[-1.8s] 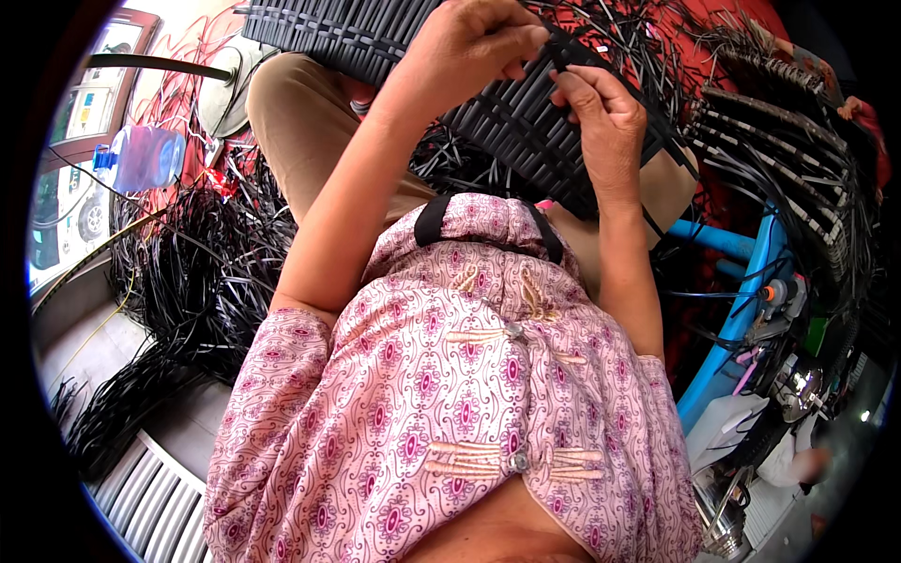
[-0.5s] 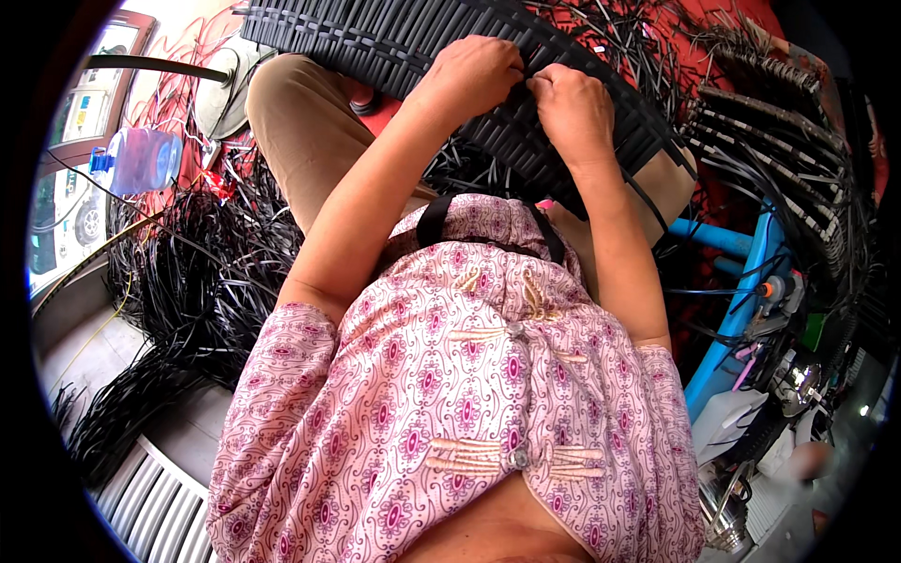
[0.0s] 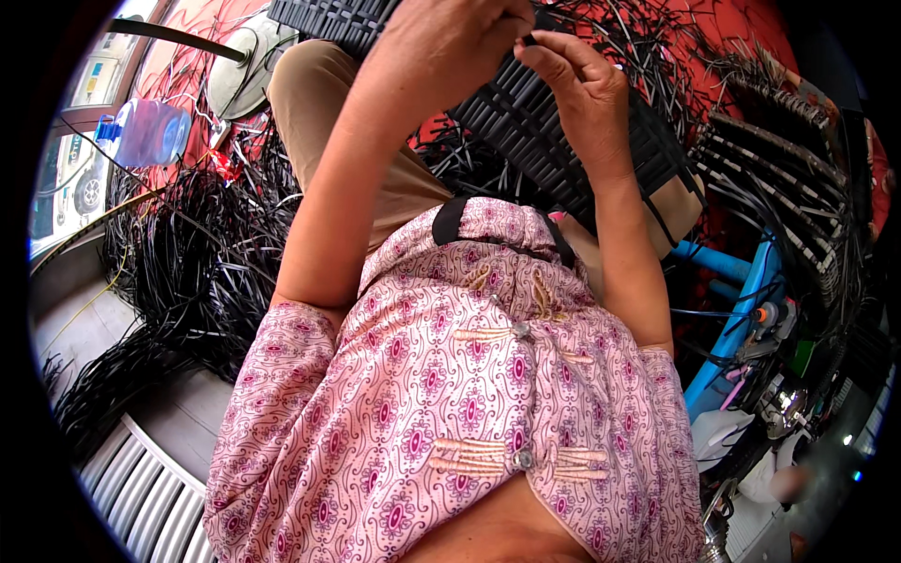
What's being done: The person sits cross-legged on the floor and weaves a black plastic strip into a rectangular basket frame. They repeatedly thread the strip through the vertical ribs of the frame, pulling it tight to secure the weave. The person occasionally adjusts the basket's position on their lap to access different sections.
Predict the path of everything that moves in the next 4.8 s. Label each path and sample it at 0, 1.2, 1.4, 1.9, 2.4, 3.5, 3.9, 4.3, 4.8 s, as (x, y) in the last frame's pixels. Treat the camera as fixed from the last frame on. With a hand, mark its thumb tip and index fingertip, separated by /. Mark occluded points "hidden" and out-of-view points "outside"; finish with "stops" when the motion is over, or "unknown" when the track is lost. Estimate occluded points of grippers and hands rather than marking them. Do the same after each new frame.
black woven basket panel: (500, 84) (499, 81) (498, 81) (495, 79) (483, 74) stops
black plastic weaving strip: (527, 39) (540, 75) (538, 74) (532, 68) (488, 51) (503, 45) (505, 50) (497, 47) (489, 51)
left hand: (513, 22)/(510, 21) (526, 68)/(518, 59) (528, 70)/(520, 65) (519, 67)/(523, 58) (452, 34)/(454, 35) (488, 48)/(475, 41) (490, 48)/(480, 41) (483, 44)/(481, 36) (474, 47)/(471, 44)
right hand: (533, 54)/(536, 44) (551, 76)/(554, 86) (551, 77)/(554, 87) (537, 74)/(543, 79) (520, 80)/(526, 70) (520, 41)/(516, 51) (517, 51)/(517, 57) (509, 51)/(514, 62) (495, 51)/(509, 63)

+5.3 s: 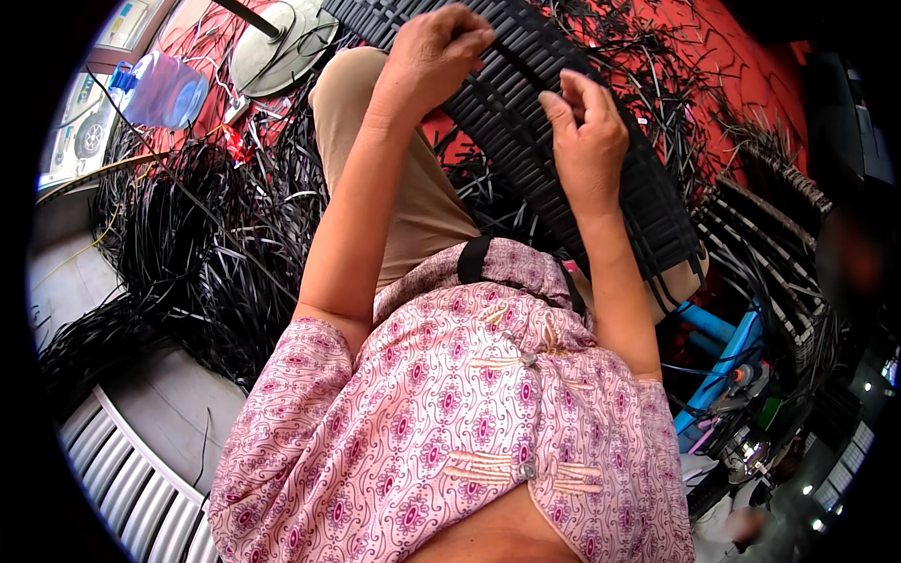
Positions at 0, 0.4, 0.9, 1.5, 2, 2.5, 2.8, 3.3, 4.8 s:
black woven basket panel: (535, 115) (532, 113) (535, 108) (532, 111) (526, 105) (520, 101) (520, 101) (505, 91) (520, 94)
black plastic weaving strip: (521, 65) (540, 45) (549, 81) (534, 75) (527, 75) (520, 72) (520, 67) outside (503, 41)
left hand: (492, 36)/(487, 38) (515, 28)/(514, 30) (530, 75)/(518, 66) (517, 64)/(517, 59) (510, 66)/(514, 57) (506, 58)/(504, 50) (508, 57)/(510, 47) outside (488, 44)/(493, 37)
right hand: (545, 92)/(564, 76) (558, 63)/(551, 63) (564, 87)/(563, 95) (545, 81)/(551, 94) (538, 77)/(550, 89) (528, 73)/(539, 86) (523, 74)/(541, 82) (494, 8)/outside (509, 49)/(515, 46)

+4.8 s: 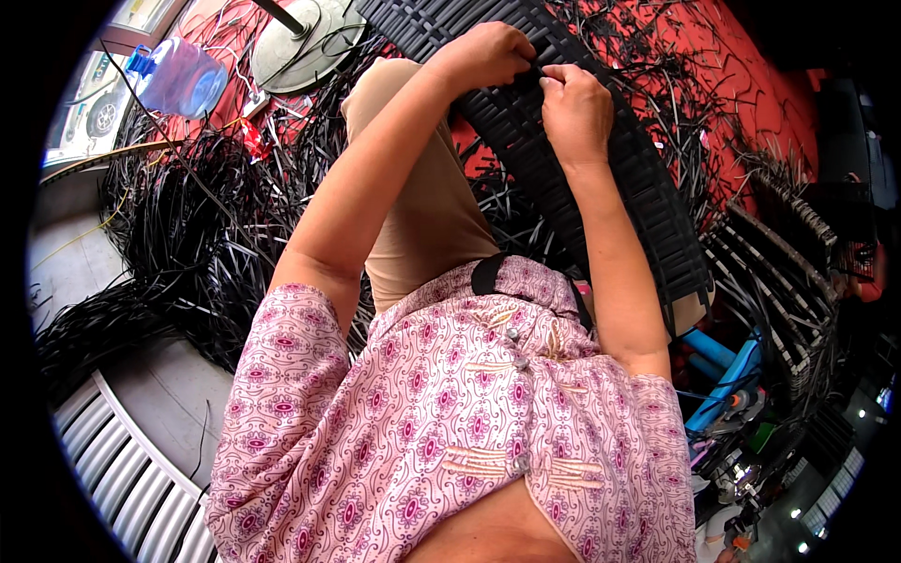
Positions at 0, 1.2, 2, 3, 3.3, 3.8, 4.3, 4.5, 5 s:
black woven basket panel: (552, 121) (545, 110) (546, 114) (518, 99) (530, 101) (535, 106) stops
black plastic weaving strip: (539, 66) (535, 34) (519, 42) (509, 7) outside (507, 15) (511, 16) (507, 17) (500, 17)
left hand: (524, 67)/(528, 60) (510, 36)/(500, 30) (504, 36)/(508, 33) outside (482, 17)/(468, 20) (481, 14)/(473, 14) (477, 9)/(477, 12) (478, 8)/(479, 8) (481, 17)/(489, 16)
right hand: (546, 76)/(551, 72) (543, 31)/(541, 36) (525, 41)/(531, 48) outside outside/(512, 3) (513, 16)/(517, 23) (515, 18)/(522, 27) (515, 18)/(521, 26) (499, 19)/(506, 23)

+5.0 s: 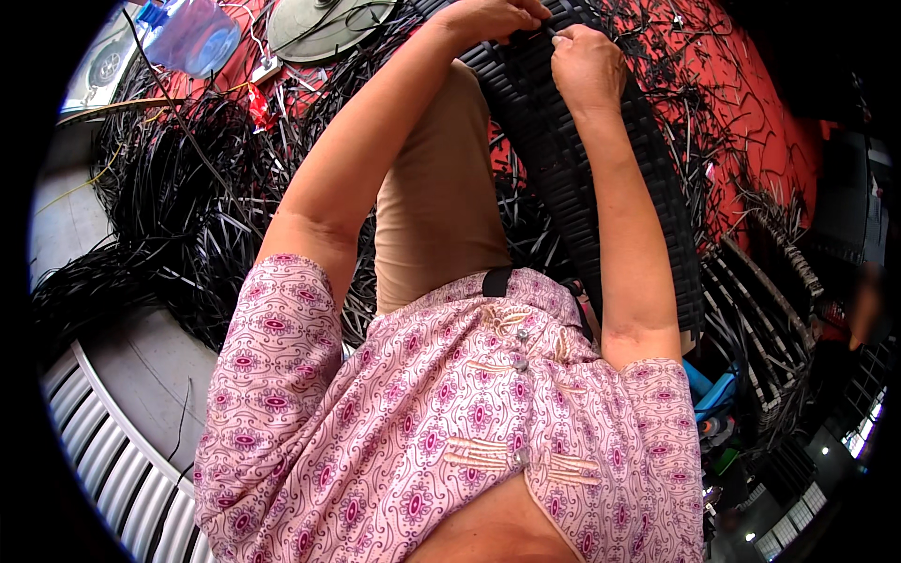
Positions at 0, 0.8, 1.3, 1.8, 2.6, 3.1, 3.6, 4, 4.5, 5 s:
black woven basket panel: (577, 132) (579, 132) (610, 184) (647, 176) (621, 221) (756, 401) (688, 284) (680, 273) stops
black plastic weaving strip: (550, 27) (572, 87) (583, 125) (583, 125) (509, 96) (561, 226) (713, 338) (645, 198) (620, 174) (609, 165)
left hand: (536, 25)/(544, 26) outside outside outside (414, 41)/(412, 40) (638, 442)/(724, 370) (648, 324)/(700, 290) (633, 313)/(647, 310) (631, 197)/(622, 175) (629, 189)/(622, 174)
right hand: (559, 34)/(562, 39) (593, 61)/(618, 42) (711, 328)/(715, 330) (756, 315)/(741, 295) (759, 329)/(762, 360) (747, 387)/(741, 325) (780, 421)/(783, 398) (666, 218)/(662, 200) (653, 217)/(649, 202) (643, 210)/(642, 199)

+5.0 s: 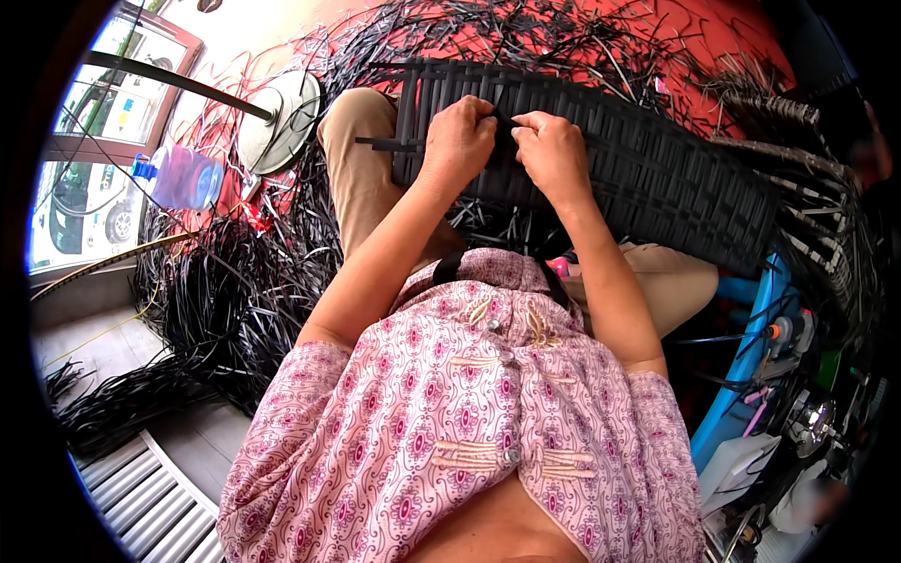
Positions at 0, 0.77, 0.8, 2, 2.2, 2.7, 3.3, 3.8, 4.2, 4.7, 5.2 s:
black woven basket panel: (594, 158) (583, 149) (580, 148) (585, 154) (588, 155) (595, 154) (589, 154) (584, 157) (611, 162) stops
black plastic weaving strip: (504, 121) (480, 110) (477, 107) (487, 103) (486, 106) (481, 104) (478, 106) (476, 116) (457, 110) (457, 115) (442, 112)
left hand: (493, 120)/(486, 114) (440, 106)/(432, 108) (436, 104)/(428, 106) (463, 107)/(457, 100) (463, 108)/(457, 101) (458, 114)/(456, 109) (458, 112)/(459, 107) (458, 116)/(457, 112) (449, 110)/(451, 96) (448, 114)/(444, 111) (412, 104)/(408, 114)
right hand: (516, 128)/(516, 122) (504, 129)/(513, 103) (500, 126)/(508, 100) (488, 103)/(491, 98) (487, 106)/(491, 104) (492, 104)/(488, 97) (484, 111)/(484, 103) (484, 116)/(480, 114) (477, 114)/(471, 109) (474, 111)/(471, 115) (464, 174)/(491, 112)

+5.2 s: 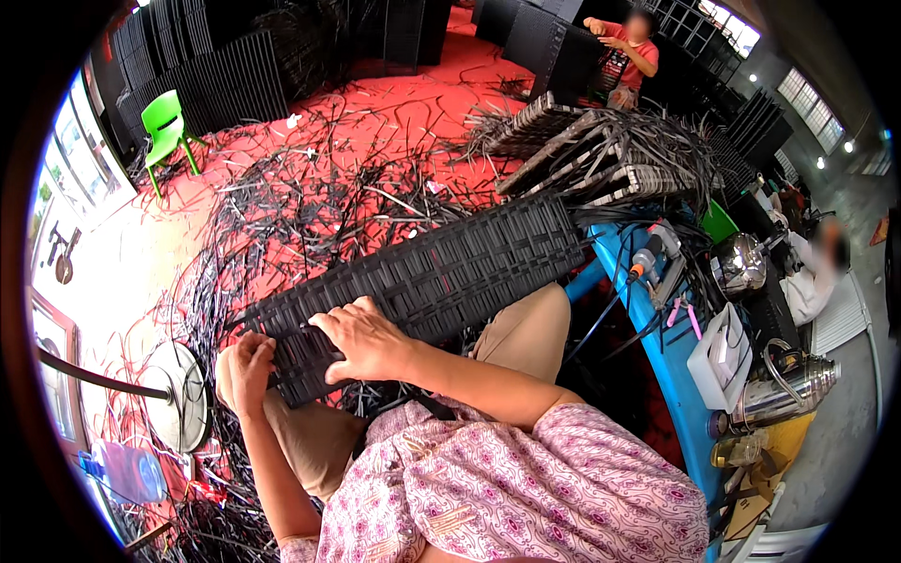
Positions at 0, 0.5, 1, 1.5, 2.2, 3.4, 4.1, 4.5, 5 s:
black woven basket panel: (422, 293) (391, 299) (359, 330) (359, 330) (389, 293) (386, 300) (374, 311) (372, 312) (362, 314)
black plastic weaving strip: (291, 335) (270, 355) (219, 392) (307, 343) (337, 400) (288, 335) (279, 331) (252, 343) (232, 360)
left hand: (268, 343)/(269, 352) (217, 392)/(221, 394) (173, 425)/(171, 425) (258, 328)/(257, 319) (289, 336)/(277, 340) (280, 341)/(275, 339) (261, 340)/(263, 348) (233, 355)/(232, 355) (182, 380)/(176, 379)
right hand: (332, 374)/(319, 320) (349, 323)/(332, 313) (252, 346)/(242, 332) (319, 292)/(307, 295) (343, 398)/(351, 404) (288, 335)/(293, 330) (279, 325)/(265, 313) (276, 312)/(259, 308) (339, 407)/(335, 401)

